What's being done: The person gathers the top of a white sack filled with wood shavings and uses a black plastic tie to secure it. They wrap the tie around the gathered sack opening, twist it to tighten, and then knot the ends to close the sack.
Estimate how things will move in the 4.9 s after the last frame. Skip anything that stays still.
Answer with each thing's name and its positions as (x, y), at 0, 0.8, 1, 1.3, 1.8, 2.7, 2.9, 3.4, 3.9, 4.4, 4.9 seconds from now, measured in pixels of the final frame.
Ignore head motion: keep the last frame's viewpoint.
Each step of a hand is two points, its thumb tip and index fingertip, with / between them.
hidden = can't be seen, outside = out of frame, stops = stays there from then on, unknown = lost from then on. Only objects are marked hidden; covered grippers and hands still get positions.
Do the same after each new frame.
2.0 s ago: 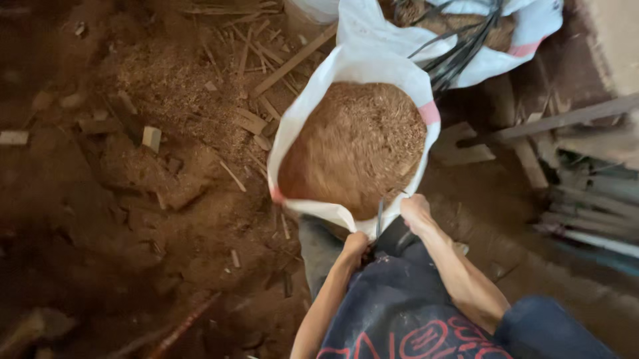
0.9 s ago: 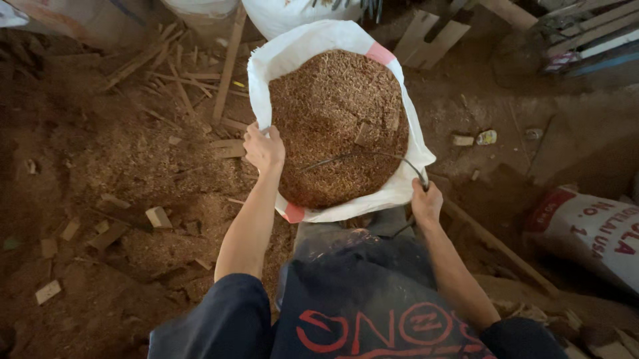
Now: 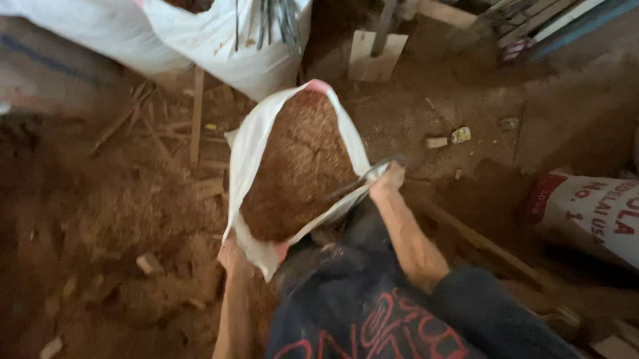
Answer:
white sack of wood shavings: (298, 175) (346, 160) (348, 169) (350, 172) (354, 170) (359, 163) (350, 165) (374, 161) (381, 163) (380, 162) (384, 169)
black plastic tie: (371, 175) (405, 185) (416, 198) (400, 216) (365, 206) (293, 185) (295, 190) (411, 179) (371, 208) (370, 206) (354, 186)
left hand: (231, 229)/(240, 228) (266, 230)/(267, 239) (259, 195)/(243, 180) (293, 203)/(282, 171) (279, 182)/(277, 183) (263, 178)/(272, 188) (275, 184)/(289, 216) (327, 189)/(321, 187) (325, 187)/(322, 184) (322, 184)/(324, 177) (317, 193)/(317, 188)
right hand: (393, 160)/(390, 161) (432, 166)/(432, 170) (426, 192)/(426, 196) (420, 198)/(419, 200) (452, 191)/(450, 193) (282, 192)/(291, 188) (285, 206)/(287, 205) (412, 188)/(396, 191) (368, 213)/(371, 207) (379, 214)/(380, 211) (327, 167)/(328, 166)

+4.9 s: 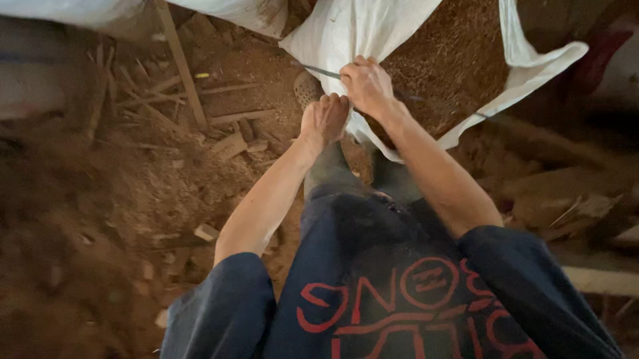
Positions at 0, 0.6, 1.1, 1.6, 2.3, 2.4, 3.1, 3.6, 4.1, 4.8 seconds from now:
white sack of wood shavings: (424, 55) (420, 52) (419, 52) (426, 43) (421, 33) (421, 32) (418, 41) (415, 46) (422, 53) (412, 49)
black plastic tie: (384, 92) (409, 122) (399, 126) (370, 90) (362, 89) (362, 87) (355, 82) (355, 82) (363, 95) (353, 97)
left hand: (339, 114)/(337, 107) (336, 102)/(337, 109) (340, 84)/(349, 92) (360, 84)/(349, 70) (352, 90)/(352, 76) (358, 95)/(358, 74) (341, 67)/(331, 61) (360, 89)/(366, 107) (356, 71)/(360, 77) (346, 76)/(345, 76)
right hand: (342, 75)/(344, 73) (355, 89)/(350, 86) (354, 91)/(357, 90) (371, 79)/(373, 80) (369, 85)/(366, 91) (370, 85)/(366, 90) (365, 91)/(373, 104) (375, 94)/(370, 92) (377, 90)/(377, 104) (367, 88)/(366, 108)

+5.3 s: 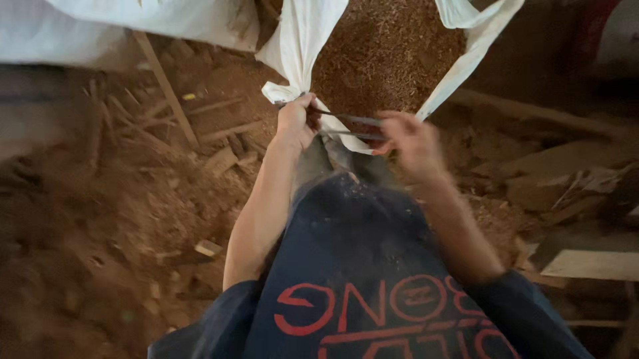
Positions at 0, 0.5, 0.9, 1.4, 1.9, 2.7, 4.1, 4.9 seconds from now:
white sack of wood shavings: (369, 55) (385, 51) (444, 43) (399, 14) outside (413, 13) (398, 23) (424, 53)
black plastic tie: (349, 119) (418, 115) (416, 148) (362, 167) (345, 149) (343, 92) (340, 97) (385, 111)
left hand: (310, 97)/(313, 102) (367, 90)/(371, 98) (412, 114)/(395, 78) (381, 118)/(364, 111) (389, 106)/(371, 114) (393, 126)/(385, 123) (386, 114)/(372, 119) (394, 84)/(386, 31)
right hand: (390, 127)/(384, 123) (436, 130)/(440, 133) (465, 168)/(459, 154) (412, 171)/(405, 162) (395, 126)/(389, 124) (376, 123)/(374, 115) (374, 125)/(372, 116) (427, 82)/(416, 82)

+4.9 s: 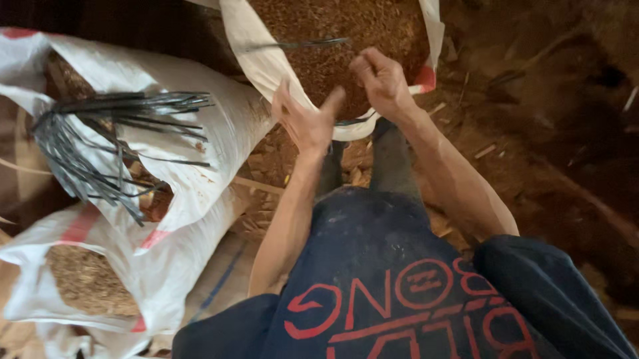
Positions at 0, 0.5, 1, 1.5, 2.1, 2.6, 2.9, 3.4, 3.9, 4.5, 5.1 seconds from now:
white sack of wood shavings: (329, 50) (361, 59) (352, 41) (362, 34) (363, 18) (351, 24) (352, 26) (356, 29) (339, 36) (330, 38) (331, 53)
black plastic tie: (349, 121) (346, 152) (373, 97) (370, 115) (366, 103) (365, 102) (373, 102) (363, 100) (338, 98) (362, 118) (302, 90)
left hand: (335, 95)/(283, 82) (364, 140)/(355, 132) (343, 94)/(330, 93) (341, 95)/(337, 98) (346, 91)/(349, 95) (354, 101)/(355, 97) (360, 106)/(346, 96) (369, 106)/(343, 102) (371, 104)/(359, 96) (318, 104)/(320, 101) (321, 100)/(297, 96)
right hand: (357, 63)/(355, 67) (306, 30)/(316, 47) (340, 49)/(339, 57) (350, 88)/(352, 82) (351, 88)/(354, 87) (353, 89)/(354, 83) (355, 90)/(354, 88) (344, 86)/(355, 96) (334, 98)/(353, 103) (327, 94)/(332, 100) (323, 91)/(323, 95)

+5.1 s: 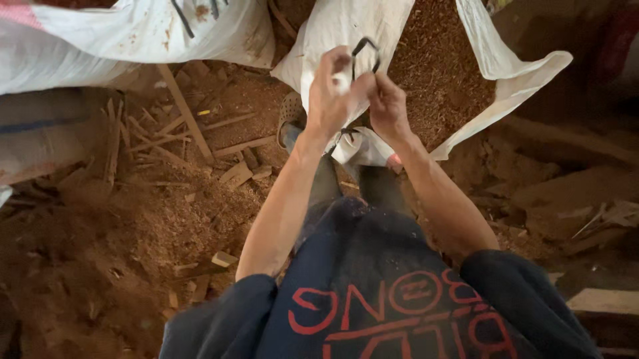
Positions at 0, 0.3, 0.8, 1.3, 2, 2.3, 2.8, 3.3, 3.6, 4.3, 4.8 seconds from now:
white sack of wood shavings: (409, 70) (412, 87) (410, 94) (384, 110) (382, 92) (383, 85) (392, 59) (387, 57) (380, 52) (386, 73) (385, 85)
black plastic tie: (357, 62) (366, 104) (403, 100) (403, 173) (367, 168) (352, 170) (352, 159) (351, 162) (344, 155) (351, 163) (347, 141)
left hand: (369, 86)/(347, 60) (360, 162)/(357, 130) (367, 159)/(359, 120) (344, 136)/(347, 116) (382, 149)/(374, 145) (383, 155)/(373, 144) (381, 141)/(369, 143) (379, 152)/(358, 150) (378, 152)/(354, 153) (388, 158)/(373, 160) (375, 171)/(371, 167)
right hand: (368, 81)/(361, 83) (368, 47)/(356, 62) (456, 34)/(433, 43) (441, 176)/(429, 182) (407, 187)/(401, 184) (390, 174)/(384, 167) (386, 158)/(380, 157) (377, 162)/(371, 160) (370, 163)/(366, 160) (375, 163)/(370, 158) (378, 169)/(374, 160)

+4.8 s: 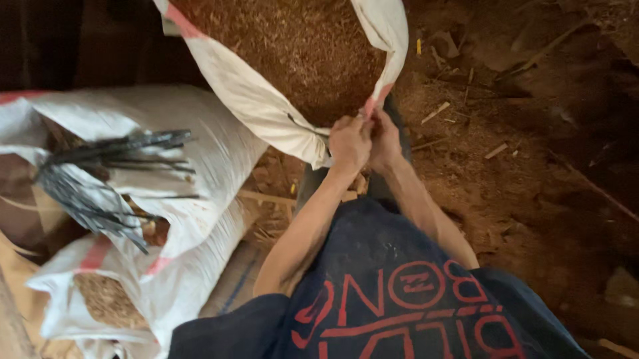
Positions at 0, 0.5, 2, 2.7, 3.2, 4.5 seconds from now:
white sack of wood shavings: (295, 65) (307, 67) (324, 68) (322, 69) (327, 59) (301, 35)
black plastic tie: (321, 133) (327, 125) (350, 130) (334, 126) (331, 122) (290, 55)
left hand: (370, 125)/(367, 122) (369, 121)/(362, 109) (367, 153)/(319, 130) (363, 147)/(321, 129) (344, 122)/(319, 120) (295, 82)/(299, 85)
right hand: (381, 113)/(367, 112) (383, 111)/(369, 116) (348, 83)/(355, 99) (333, 83)/(350, 99) (319, 83)/(328, 97) (295, 60)/(302, 72)

